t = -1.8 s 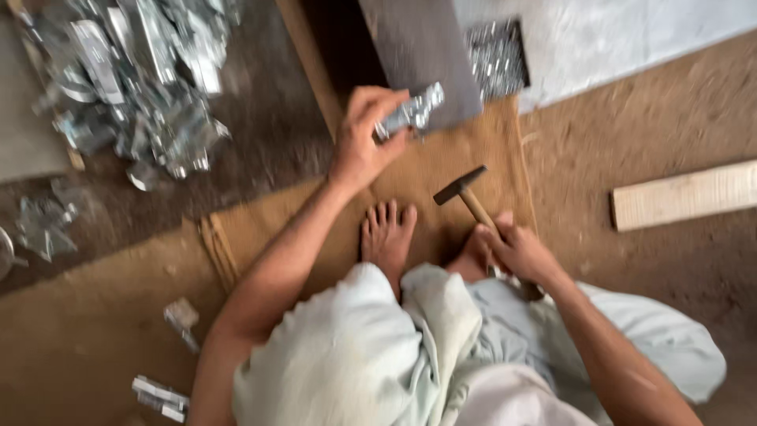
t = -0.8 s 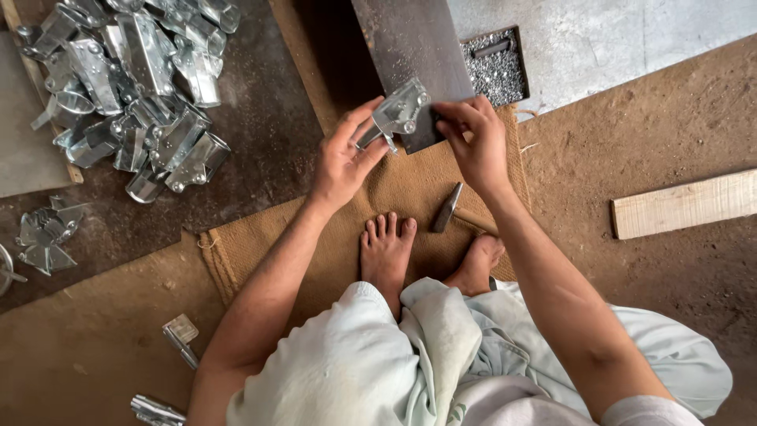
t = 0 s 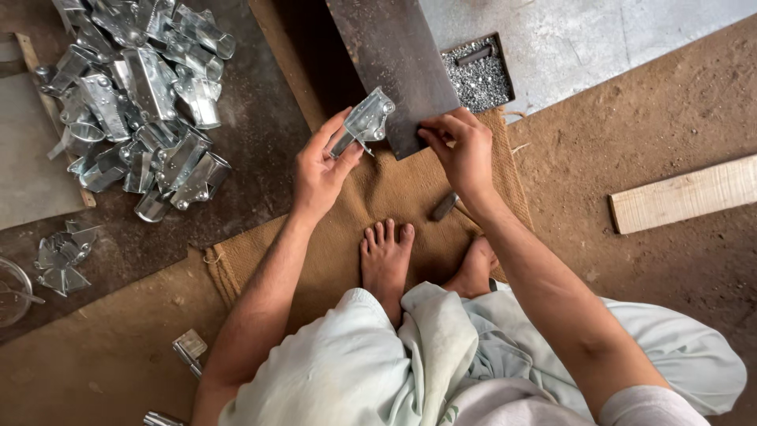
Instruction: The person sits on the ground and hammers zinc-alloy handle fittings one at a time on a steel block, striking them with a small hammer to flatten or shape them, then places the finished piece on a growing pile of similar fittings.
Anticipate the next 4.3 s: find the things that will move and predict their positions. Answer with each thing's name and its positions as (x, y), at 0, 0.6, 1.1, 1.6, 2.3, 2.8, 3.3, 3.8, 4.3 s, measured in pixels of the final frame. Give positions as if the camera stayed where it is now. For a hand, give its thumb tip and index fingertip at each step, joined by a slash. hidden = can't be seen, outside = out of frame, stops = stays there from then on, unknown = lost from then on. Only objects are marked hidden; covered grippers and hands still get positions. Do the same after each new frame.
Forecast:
small wooden-handled hammer: (466, 215) (466, 215) (480, 198) (461, 139) (500, 172) (427, 231) (427, 231) (468, 234) (446, 167)
shiny metal handle fitting: (363, 122) (387, 121) (393, 123) (392, 123) (394, 133) (336, 141) (355, 111) (381, 109) (384, 105)
left hand: (359, 148)/(347, 111) (383, 143)/(375, 107) (394, 142)/(387, 105) (390, 143)/(388, 103) (392, 150)/(389, 112) (315, 122)/(320, 106) (342, 92)/(350, 99) (379, 96)/(376, 97) (388, 98)/(379, 96)
right hand: (423, 133)/(426, 123) (468, 165)/(473, 163) (491, 233)/(499, 258) (483, 168)/(488, 204) (468, 180)/(477, 190) (490, 223)/(484, 216) (408, 149)/(417, 121) (494, 254)/(496, 270) (466, 199)/(477, 213)

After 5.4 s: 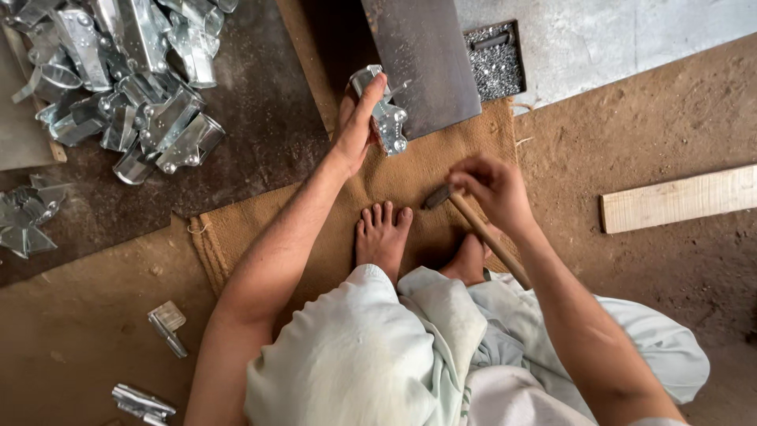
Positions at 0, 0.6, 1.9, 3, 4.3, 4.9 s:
small wooden-handled hammer: (472, 220) (472, 220) (458, 145) (460, 218) (462, 226) (462, 226)
shiny metal handle fitting: (381, 110) (389, 102) (405, 103) hidden hidden hidden
shiny metal handle fitting: (190, 144) (190, 144) (190, 144) (190, 144) (377, 180) (407, 194)
left hand: (377, 82)/(380, 74) (385, 76)/(390, 69) (416, 81)/(400, 84) (391, 33)/outside (392, 192)/(377, 171) (418, 201)/(399, 183)
right hand: (457, 179)/(456, 172) (425, 144)/(444, 108) (471, 189)/(480, 201) (472, 234)/(477, 234) (411, 141)/(414, 128) (421, 191)/(420, 184)

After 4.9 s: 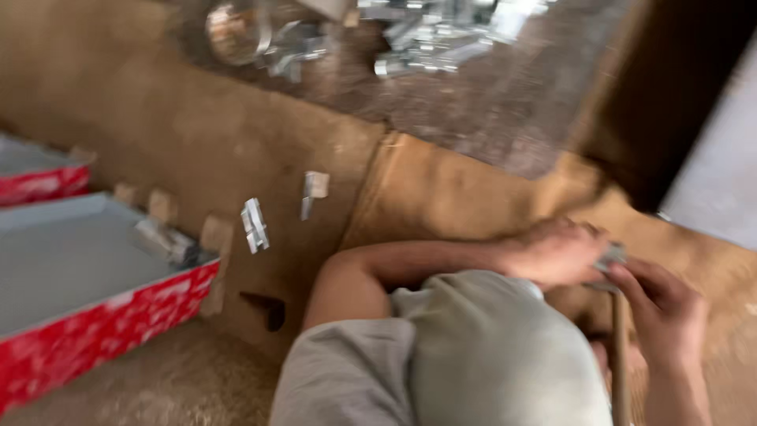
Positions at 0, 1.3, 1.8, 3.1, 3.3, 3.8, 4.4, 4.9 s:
small wooden-handled hammer: (620, 343) (690, 316) (682, 305) (705, 319) (674, 285) outside (686, 299) hidden
shiny metal handle fitting: (608, 265) (653, 218) (654, 218) (649, 222) (644, 221) (647, 225) (637, 223) (581, 222)
left hand: (601, 277)/(595, 246) (650, 231)/(624, 204) (656, 232)/(629, 205) (648, 235)/(622, 204) (652, 232)/(622, 207) (650, 235)/(621, 206) (645, 239)/(626, 200) (598, 226)/(582, 199)
right hand: (616, 272)/(618, 264) (665, 353)/(651, 365) (664, 332)/(664, 347) (681, 349)/(671, 355) (664, 333)/(670, 341) (701, 364)/(705, 355) (662, 321)/(674, 326) (661, 171)/(676, 168)

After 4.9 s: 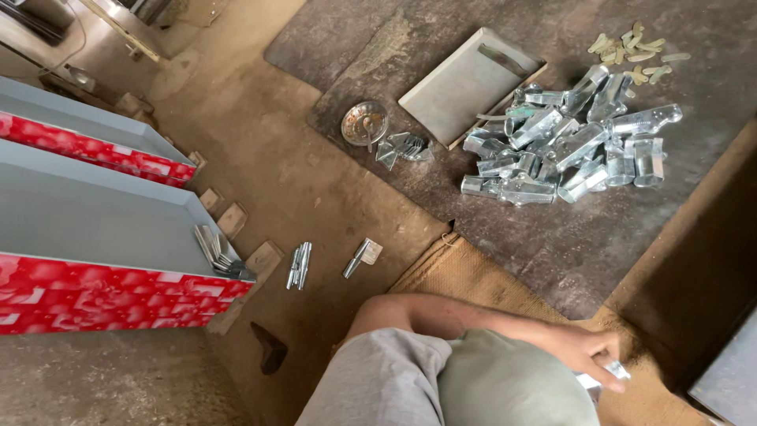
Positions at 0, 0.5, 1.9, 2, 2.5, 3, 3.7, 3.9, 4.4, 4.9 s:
shiny metal handle fitting: (603, 376) (584, 357) (669, 366) (615, 376) (677, 389) (725, 362) (721, 360) (673, 352) (663, 360) (661, 357)
left hand: (619, 390)/(607, 360) (598, 361)/(575, 353) (634, 402)/(643, 363) (604, 415)/(617, 396) (684, 413)/(691, 393) (730, 388)/(733, 370) (727, 382)/(738, 364) (679, 380)/(686, 366) (668, 374)/(670, 364) (669, 375)/(669, 362)
right hand: (688, 358)/(704, 364) (704, 359)/(715, 361) (655, 411)/(669, 392) outside/(632, 410) outside outside outside outside outside outside

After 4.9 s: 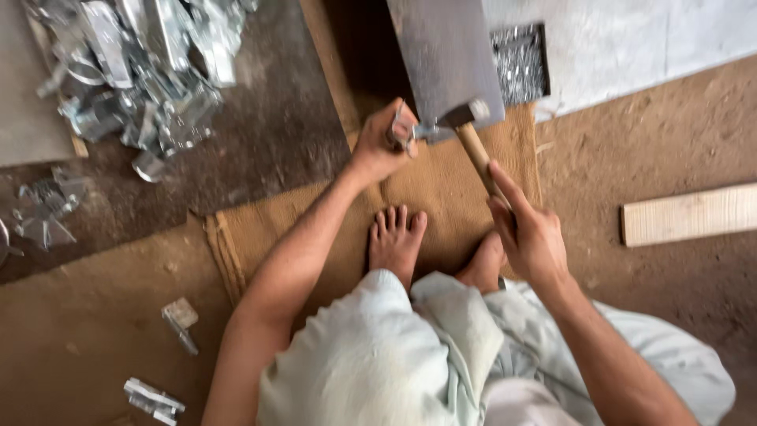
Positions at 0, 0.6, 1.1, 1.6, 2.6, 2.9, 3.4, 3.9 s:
small wooden-handled hammer: (477, 154) (553, 170) (496, 224) (520, 216) (520, 216) (520, 216) (520, 216) (496, 216)
shiny metal handle fitting: (403, 130) (409, 131) (382, 116) (446, 194) (414, 118) (419, 108) (414, 95) (439, 100)
left hand: (418, 136)/(409, 129) (418, 141)/(411, 134) (408, 141)/(399, 141) (441, 238)/(447, 230) (405, 155)/(401, 111) (420, 132)/(405, 85) (413, 120)/(394, 77) (436, 124)/(435, 76)
right hand: (494, 213)/(500, 176) (530, 222)/(534, 216) (498, 246)/(502, 246) (468, 215)/(437, 181) (498, 77)/(494, 73) (550, 70)/(551, 65) (449, 133)/(463, 126) (496, 242)/(525, 236)

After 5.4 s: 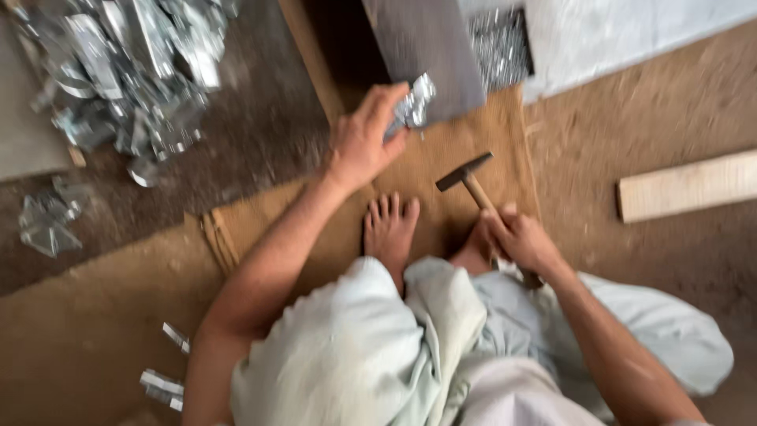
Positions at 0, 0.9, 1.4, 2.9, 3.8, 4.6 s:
small wooden-handled hammer: (485, 204) (471, 203) (479, 212) (480, 138) (471, 211) (483, 178)
shiny metal handle fitting: (410, 105) (396, 87) (416, 100) (423, 108) (369, 80) (398, 72)
left hand: (409, 129)/(409, 78) (394, 111)/(387, 63) (413, 122)/(409, 77) (424, 129)/(416, 84) (357, 51)/(368, 61) (402, 52)/(393, 54)
right hand: (490, 213)/(498, 230) (438, 93)/(436, 73) (492, 242)/(502, 245) (477, 163)/(494, 175) (430, 118)/(439, 112) (493, 216)/(498, 235)

